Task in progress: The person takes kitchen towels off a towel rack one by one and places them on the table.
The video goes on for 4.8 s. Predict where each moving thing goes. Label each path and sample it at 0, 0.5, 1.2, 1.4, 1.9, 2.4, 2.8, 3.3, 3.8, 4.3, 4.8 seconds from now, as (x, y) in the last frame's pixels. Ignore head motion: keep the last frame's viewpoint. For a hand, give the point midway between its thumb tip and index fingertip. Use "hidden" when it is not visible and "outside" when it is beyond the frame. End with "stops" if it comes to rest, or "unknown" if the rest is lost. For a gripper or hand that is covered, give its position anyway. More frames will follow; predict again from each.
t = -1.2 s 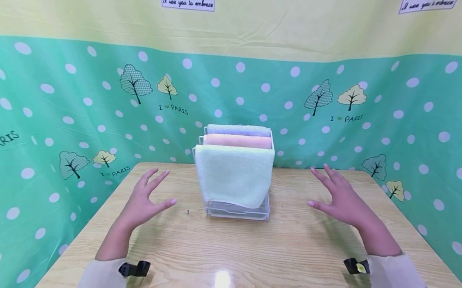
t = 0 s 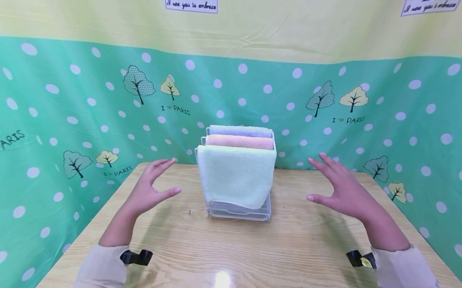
left hand: (173, 176) (176, 172) (180, 165) (182, 164) (187, 160) (195, 157) (197, 160) stops
right hand: (308, 180) (306, 176) (302, 171) (300, 170) (294, 163) (287, 158) (276, 152) (254, 153) (241, 151) (237, 153) (235, 154)

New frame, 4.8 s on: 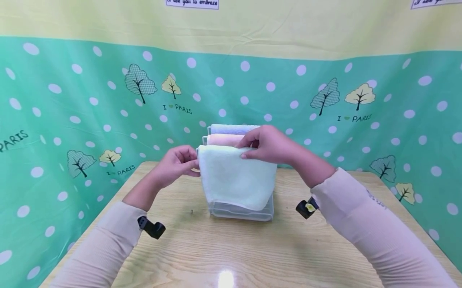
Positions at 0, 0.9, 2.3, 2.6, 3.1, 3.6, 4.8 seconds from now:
light green towel: (238, 176) (242, 167) (249, 144) (253, 136) (265, 124) (282, 108) (325, 126)
right hand: (237, 155) (244, 141) (267, 110) (276, 101) (295, 87) (319, 72) (353, 89)

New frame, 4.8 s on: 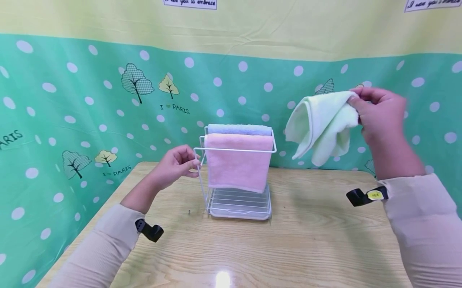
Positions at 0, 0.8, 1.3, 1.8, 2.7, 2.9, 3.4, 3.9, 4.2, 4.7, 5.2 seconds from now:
light green towel: (322, 126) (312, 152) (300, 163) (294, 164) (307, 191) (311, 194) (314, 200) (313, 201) (310, 200) (302, 195) (295, 191)
right hand: (349, 89) (331, 124) (320, 139) (310, 144) (329, 180) (334, 187) (339, 202) (331, 207) (326, 207) (316, 201) (309, 196)

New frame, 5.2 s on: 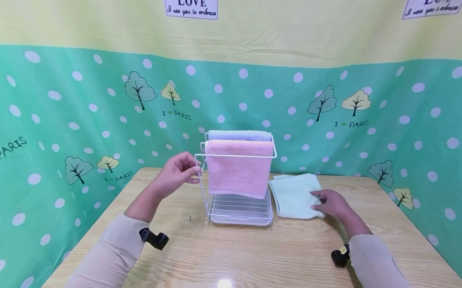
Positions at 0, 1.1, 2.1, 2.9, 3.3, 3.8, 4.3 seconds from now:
right hand: (311, 202) (311, 184) (304, 169) (297, 157) (285, 148) (269, 141) (257, 138)

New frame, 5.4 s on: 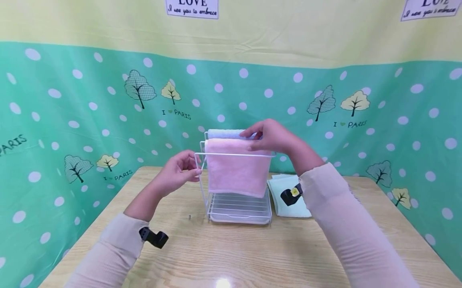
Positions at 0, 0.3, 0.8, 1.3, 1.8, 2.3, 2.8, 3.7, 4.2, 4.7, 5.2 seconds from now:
pink towel: (238, 167) (238, 167) (238, 167) (238, 167) (237, 164) (241, 156) (245, 148) (255, 133) (269, 124) (292, 119) (311, 120)
right hand: (242, 143) (241, 143) (238, 145) (238, 144) (239, 139) (247, 128) (254, 120) (274, 103) (292, 92) (321, 81) (343, 82)

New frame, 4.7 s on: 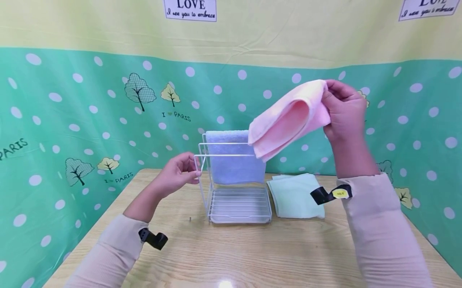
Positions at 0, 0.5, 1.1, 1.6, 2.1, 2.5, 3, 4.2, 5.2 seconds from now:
pink towel: (290, 119) (310, 120) (321, 138) (324, 149) (327, 158) (330, 164) (321, 171) (341, 187) (350, 199)
right hand: (319, 81) (341, 82) (347, 106) (348, 119) (351, 130) (353, 139) (345, 150) (365, 175) (380, 200)

